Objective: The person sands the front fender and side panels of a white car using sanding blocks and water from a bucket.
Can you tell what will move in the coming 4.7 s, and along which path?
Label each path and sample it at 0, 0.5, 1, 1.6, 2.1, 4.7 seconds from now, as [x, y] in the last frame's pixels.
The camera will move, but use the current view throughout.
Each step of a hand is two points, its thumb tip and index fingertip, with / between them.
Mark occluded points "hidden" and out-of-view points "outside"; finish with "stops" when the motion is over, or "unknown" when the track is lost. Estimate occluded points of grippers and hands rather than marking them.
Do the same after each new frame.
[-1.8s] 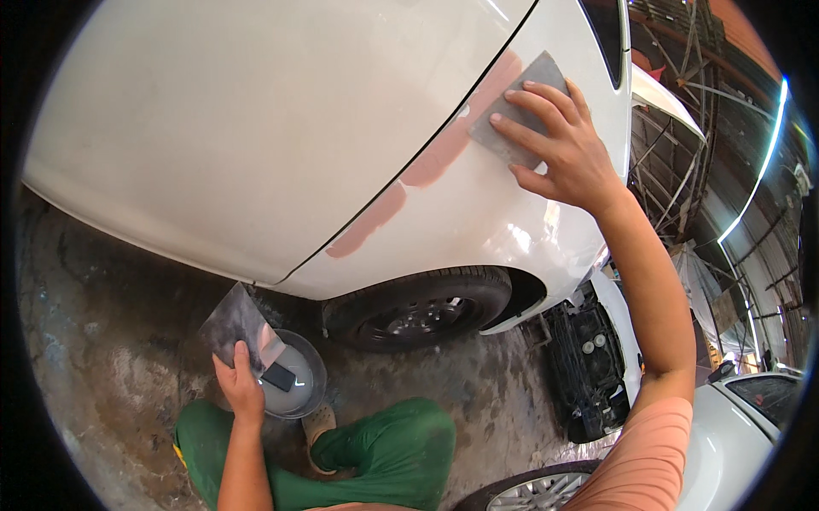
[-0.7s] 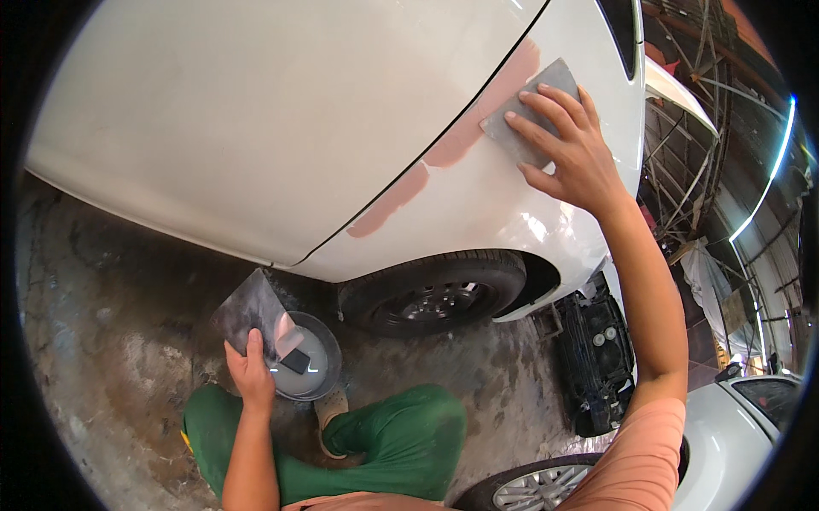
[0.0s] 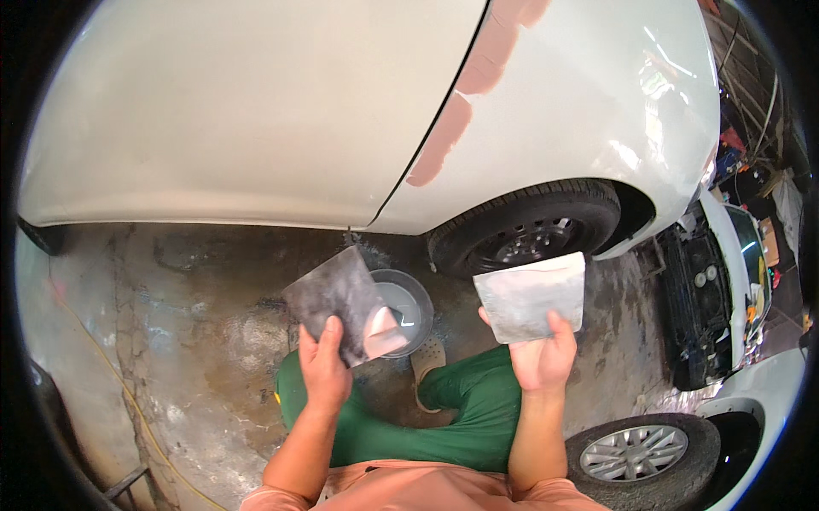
dark metal plate with pink filler: [343, 307] [368, 304] [327, 280] [319, 290] [232, 211] outside
light gray filler spreader: [531, 298] [468, 320] [413, 330] [443, 289] [425, 323] [463, 266]
left hand: [332, 320]/[328, 299] [366, 312]/[359, 297] [337, 301]/[324, 287] [331, 324]/[295, 300] [223, 285]/[160, 237] outside
right hand: [552, 315]/[542, 272] [470, 343]/[453, 317] [424, 362]/[398, 347] [439, 323]/[429, 305] [438, 341]/[421, 296] [442, 288]/[457, 254]

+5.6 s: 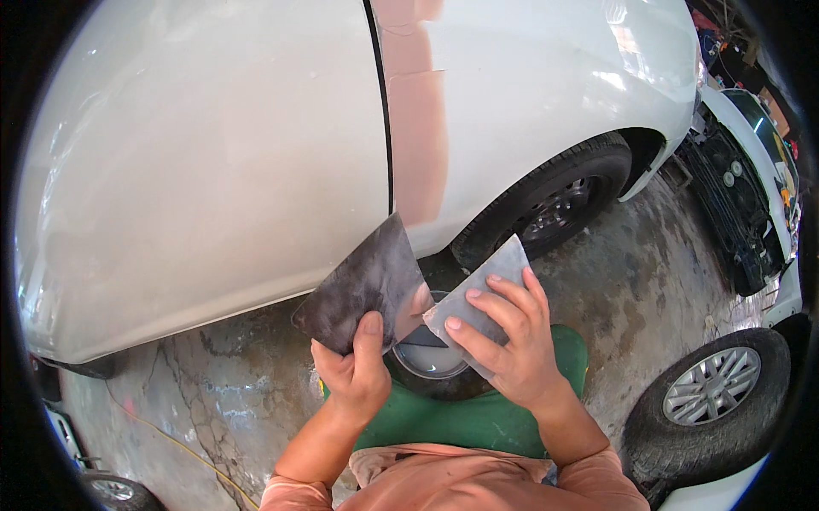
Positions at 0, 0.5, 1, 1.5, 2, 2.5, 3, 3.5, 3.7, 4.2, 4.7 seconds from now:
dark metal plate with pink filler: [367, 289] [150, 124] [155, 135] [153, 143] [139, 147] [146, 169] [149, 182] [251, 229] [379, 265] [366, 275] [162, 125]
light gray filler spreader: [482, 304] [471, 21] outside outside [446, 42] [456, 140] [441, 224] [475, 283] [457, 335] [503, 294] [502, 78]
left hand: [375, 325]/[355, 290] [121, 151]/[153, 94] [123, 164]/[164, 86] [125, 172]/[162, 92] [112, 179]/[154, 90] [102, 187]/[151, 95] [93, 176]/[139, 95] [228, 252]/[241, 205] [366, 282]/[379, 260] [369, 316]/[349, 274] [125, 158]/[164, 94]
right hand: [470, 346]/[448, 329] [528, 56]/outside outside outside [459, 62]/[410, 24] [443, 165]/[416, 130] [421, 241]/[408, 225] [462, 314]/[465, 274] [450, 380]/[441, 360] [494, 334]/[472, 320] [534, 119]/[484, 62]

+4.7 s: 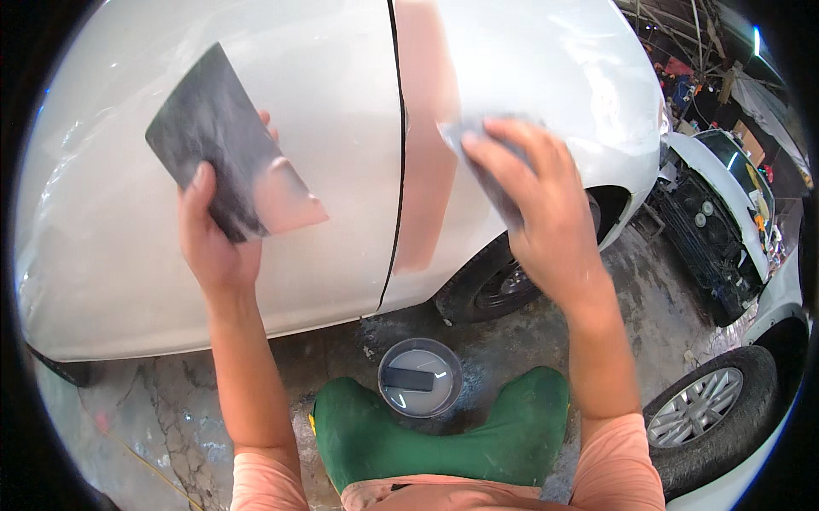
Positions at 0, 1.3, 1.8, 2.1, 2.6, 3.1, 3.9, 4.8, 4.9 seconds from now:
dark metal plate with pink filler: [230, 153] [240, 144] [243, 145] [243, 143] [239, 139] [234, 143] [243, 166] [404, 331] [400, 335]
light gray filler spreader: [491, 161] [469, 127] [447, 43] [444, 39] [447, 96] [456, 187] [433, 278] [472, 345] [477, 338]
left hand: [197, 171]/[231, 126] [208, 160]/[241, 102] [215, 158]/[240, 107] [215, 158]/[236, 109] [205, 157]/[231, 113] [195, 156]/[223, 104] [192, 146]/[226, 95] [395, 334]/[389, 321] [389, 338]/[384, 324]
right hand: [512, 189]/[481, 150] [477, 148]/[444, 111] [455, 47]/[424, 8] [454, 41]/[419, 4] [466, 116]/[434, 77] [450, 211]/[426, 185] [413, 297]/[403, 276] [472, 378]/[458, 353] [481, 368]/[465, 344]

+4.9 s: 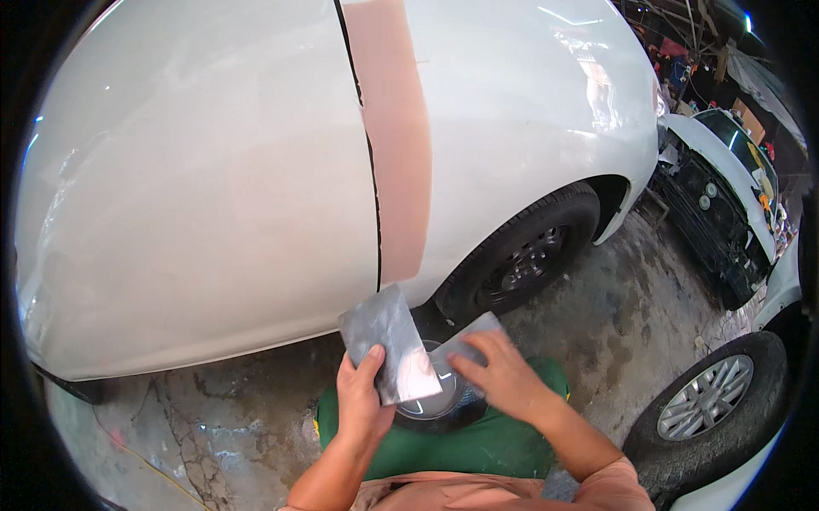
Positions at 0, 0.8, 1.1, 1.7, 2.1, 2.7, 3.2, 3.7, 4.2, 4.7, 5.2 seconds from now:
dark metal plate with pink filler: [389, 345] [416, 384] [408, 386] [402, 386] [439, 357] [598, 337] [730, 226] hidden [779, 125] [762, 117] [730, 78]
light gray filler spreader: [467, 345] [422, 11] [460, 136] [445, 285] [530, 326] [555, 363] [782, 261] hidden hidden [791, 179] [741, 115]
left hand: [377, 350]/[374, 334] [408, 387]/[411, 377] [401, 386]/[404, 376] [395, 385]/[397, 376] [432, 361]/[429, 346] [598, 328]/[581, 327] [730, 209]/[716, 219] unknown
right hand: [474, 375]/[455, 352] [459, 20]/outside [475, 153]/[452, 121] [436, 303]/[428, 279] [525, 344]/[536, 313] [549, 372]/[553, 363] [790, 305]/[789, 245] unknown

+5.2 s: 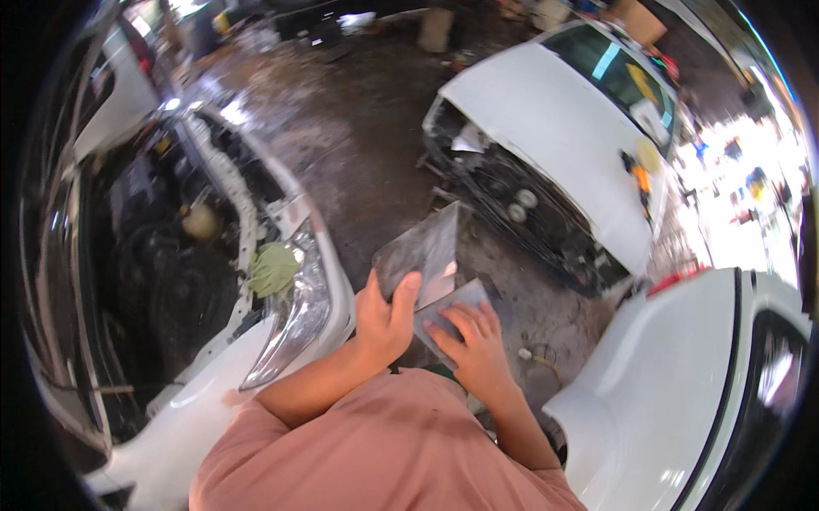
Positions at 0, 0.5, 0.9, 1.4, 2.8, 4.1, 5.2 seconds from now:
dark metal plate with pink filler: [418, 259] [365, 182] [318, 246] [336, 370] [399, 310] stops
light gray filler spreader: [452, 319] [435, 182] [340, 163] [214, 239] [253, 336] [250, 347] [238, 341]
left hand: [418, 280]/[414, 264] [366, 199]/[359, 199] [327, 250]/[321, 256] [343, 373]/[343, 374] [407, 309]/[412, 310] stops
right hand: [447, 345]/[439, 321] [443, 174]/[430, 172] [347, 124]/[324, 154] [234, 219]/[208, 248] [249, 303]/[263, 317] [246, 316]/[258, 329] [235, 310]/[248, 326]

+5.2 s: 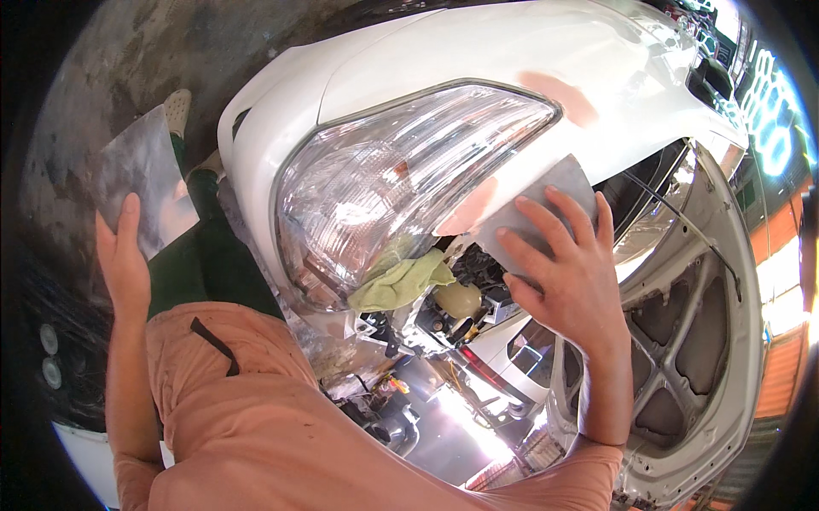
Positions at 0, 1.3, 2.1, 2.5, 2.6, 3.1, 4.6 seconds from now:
light gray filler spreader: [537, 217] [520, 214] [500, 210] [493, 208] [493, 209] [501, 210] [529, 214]
right hand: [520, 278]/[507, 241] [510, 272]/[493, 242] [487, 282]/[471, 252] [482, 280]/[465, 247] [486, 282]/[466, 249] [492, 281]/[475, 246] [520, 278]/[502, 239]

